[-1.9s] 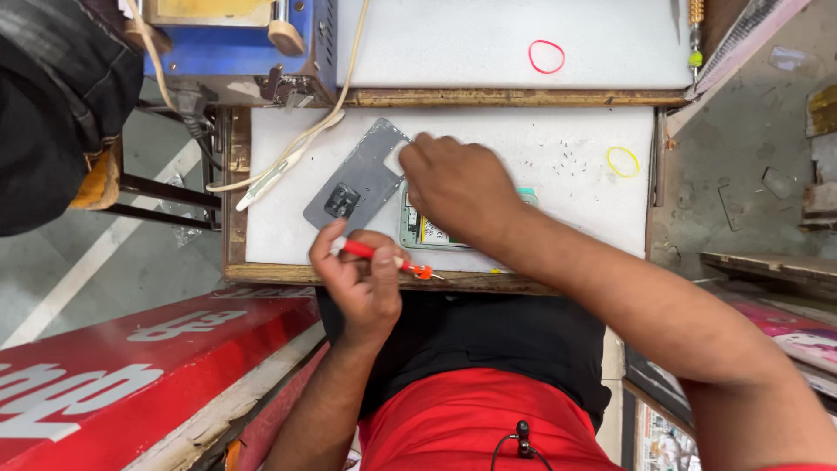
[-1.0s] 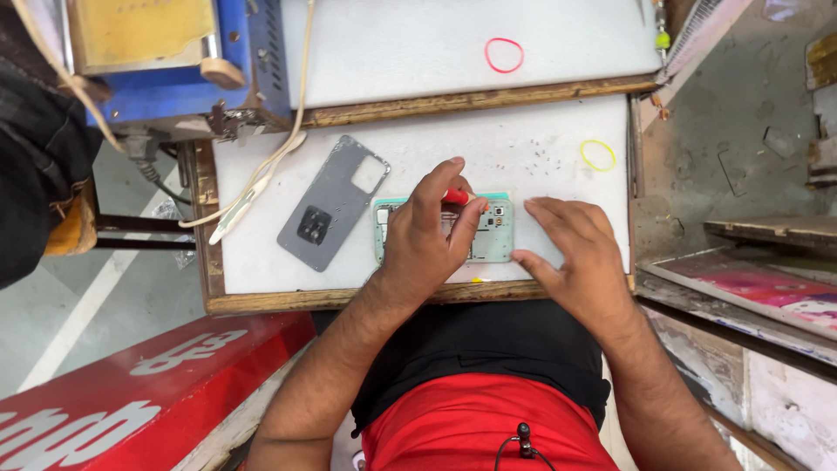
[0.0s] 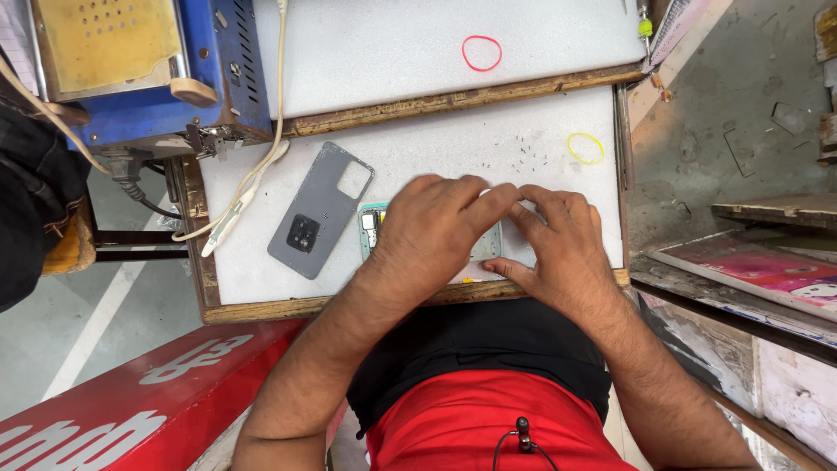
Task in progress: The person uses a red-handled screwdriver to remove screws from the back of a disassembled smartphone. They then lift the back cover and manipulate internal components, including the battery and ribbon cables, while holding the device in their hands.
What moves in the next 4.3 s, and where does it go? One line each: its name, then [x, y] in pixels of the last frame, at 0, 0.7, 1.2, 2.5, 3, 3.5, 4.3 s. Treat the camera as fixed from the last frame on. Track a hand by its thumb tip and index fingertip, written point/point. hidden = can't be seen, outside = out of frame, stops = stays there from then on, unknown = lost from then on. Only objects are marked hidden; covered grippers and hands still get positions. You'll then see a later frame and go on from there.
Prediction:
red-handled screwdriver: hidden hidden hidden [380, 223] [392, 291] [402, 280] [388, 300]
left hand: [480, 216]/[506, 188] [476, 202]/[499, 168] [485, 197]/[503, 164] [392, 218]/[356, 195] [401, 288]/[373, 266] [409, 280]/[387, 253] [399, 304]/[372, 270]
right hand: [490, 270]/[507, 202] [493, 268]/[503, 198] [491, 268]/[502, 199] [483, 225]/[482, 200] [465, 216]/[474, 209] [461, 214]/[469, 197] [307, 211]/[304, 195]

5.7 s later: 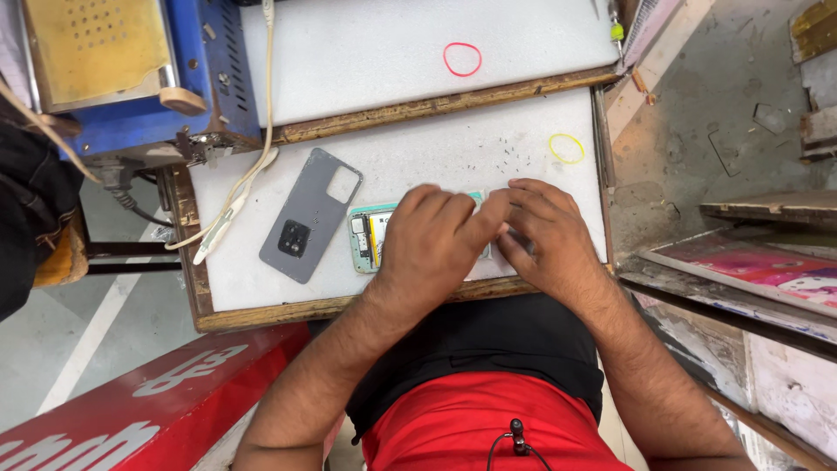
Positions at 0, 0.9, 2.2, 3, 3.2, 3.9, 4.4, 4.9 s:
red-handled screwdriver: hidden hidden [414, 230] [384, 273] [383, 275] [368, 322] [425, 217] [455, 197]
left hand: [484, 225]/[500, 193] [490, 237]/[523, 202] [426, 227]/[399, 206] [397, 267]/[368, 250] [394, 269]/[363, 253] [383, 319]/[343, 308] [444, 222]/[415, 183] [473, 205]/[456, 161]
right hand: [501, 241]/[497, 211] [503, 239]/[499, 212] [491, 233]/[487, 217] [481, 236]/[483, 226] [472, 231]/[481, 221] [338, 212]/[320, 202] [495, 219]/[488, 202] [497, 216]/[489, 200]

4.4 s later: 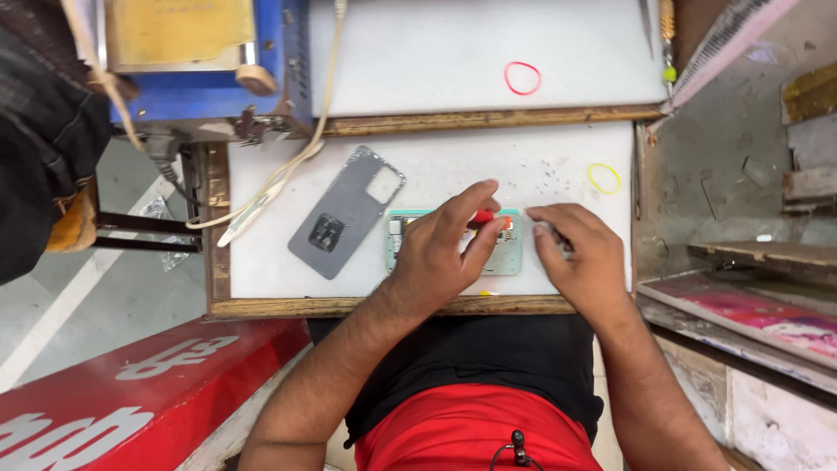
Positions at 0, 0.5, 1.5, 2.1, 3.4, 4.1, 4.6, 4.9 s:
red-handled screwdriver: [488, 218] [511, 204] hidden hidden [501, 212] [430, 270] [433, 288] [474, 354]
left hand: [501, 225]/[488, 184] [523, 213]/[520, 169] [540, 225]/[570, 200] [558, 217]/[549, 201] [525, 216]/[510, 185] [440, 268]/[418, 249] [448, 285]/[420, 263] [486, 359]/[462, 343]
right hand: [539, 230]/[534, 213] [538, 227]/[533, 211] [538, 232]/[541, 216] [538, 233]/[542, 217] [538, 230]/[537, 213] [522, 232]/[527, 224] [504, 219]/[514, 208] [355, 219]/[358, 207]

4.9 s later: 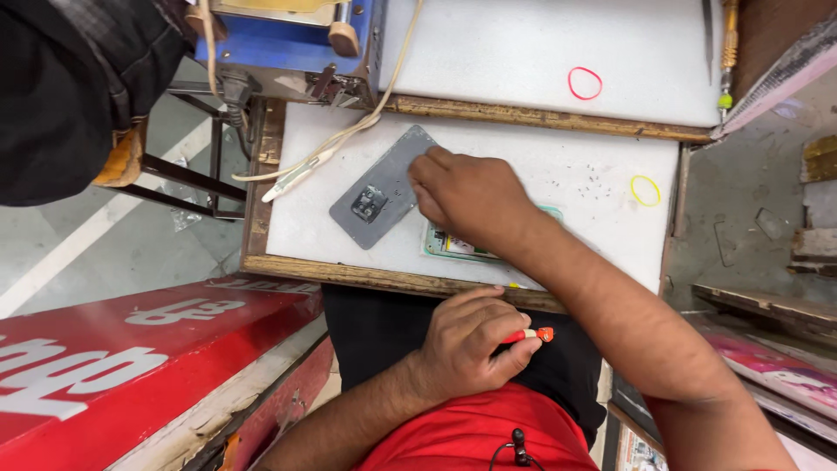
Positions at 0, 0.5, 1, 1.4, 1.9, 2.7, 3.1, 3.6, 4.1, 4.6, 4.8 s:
red-handled screwdriver: [526, 335] [468, 262] [518, 250] [537, 249] hidden hidden hidden hidden hidden hidden hidden
left hand: [535, 343]/[518, 322] [481, 265]/[457, 231] [530, 258]/[525, 223] [547, 258]/[547, 226] [552, 268]/[559, 258] [559, 273]/[586, 255] [560, 274]/[572, 262] [562, 266]/[559, 241] [549, 266]/[538, 247] [555, 263]/[574, 241] [556, 284]/[590, 262]
right hand: [422, 189]/[427, 177] [561, 210]/[542, 187] [558, 280]/[556, 261] [553, 278]/[553, 257] [555, 279]/[555, 257] [556, 281]/[559, 257] [557, 280]/[559, 257] [554, 279]/[558, 256] [556, 276]/[560, 256] [551, 277]/[557, 258] [548, 276]/[555, 253]

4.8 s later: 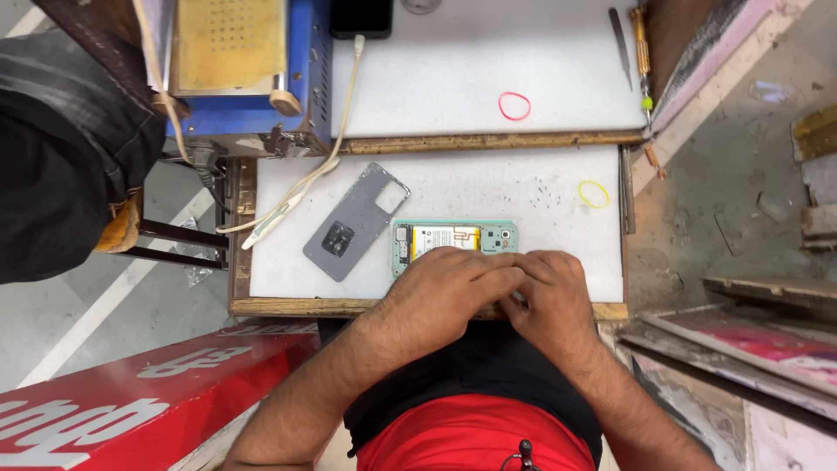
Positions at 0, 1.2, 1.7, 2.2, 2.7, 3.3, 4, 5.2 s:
red-handled screwdriver: hidden [415, 271] [433, 307] [438, 336] [443, 330] [432, 381] [496, 261] hidden
left hand: [490, 299]/[516, 273] [433, 270]/[409, 249] [448, 309]/[429, 275] [449, 334]/[441, 295] [449, 337]/[455, 297] [451, 328]/[452, 289] [509, 270]/[507, 228] [513, 275]/[540, 251]
right hand: [502, 290]/[503, 267] [496, 287]/[491, 276] [487, 289]/[483, 272] [367, 233]/[367, 219] [356, 226]/[340, 207] [549, 235]/[535, 224] [528, 273]/[525, 237] [534, 274]/[523, 254]

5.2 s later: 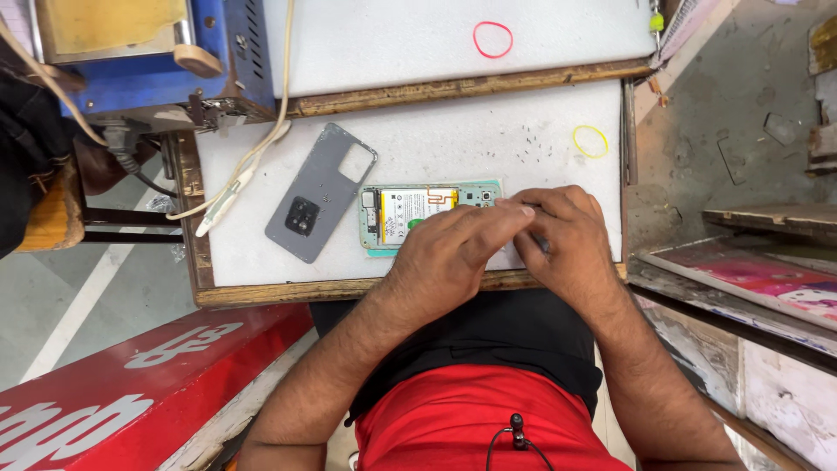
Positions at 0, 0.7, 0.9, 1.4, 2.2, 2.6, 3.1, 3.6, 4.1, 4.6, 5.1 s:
red-handled screwdriver: hidden hidden hidden hidden hidden hidden [396, 245] [394, 251] [380, 263] [331, 296] [334, 295]
left hand: [493, 237]/[519, 212] [509, 234]/[513, 215] [503, 244]/[523, 230] [505, 250]/[539, 231] [503, 245]/[534, 228] [510, 235]/[493, 202] [403, 236]/[377, 218] [403, 243]/[375, 226] [392, 256]/[362, 239] [335, 289]/[294, 268] [335, 284]/[297, 260]
right hand: [520, 231]/[506, 210] [520, 237]/[513, 213] [518, 245]/[515, 221] [520, 249]/[513, 220] [515, 246]/[514, 222] [511, 238]/[505, 218] [510, 242]/[507, 234] [503, 243]/[501, 235] [462, 237]/[468, 226] [329, 183]/[319, 168] outside

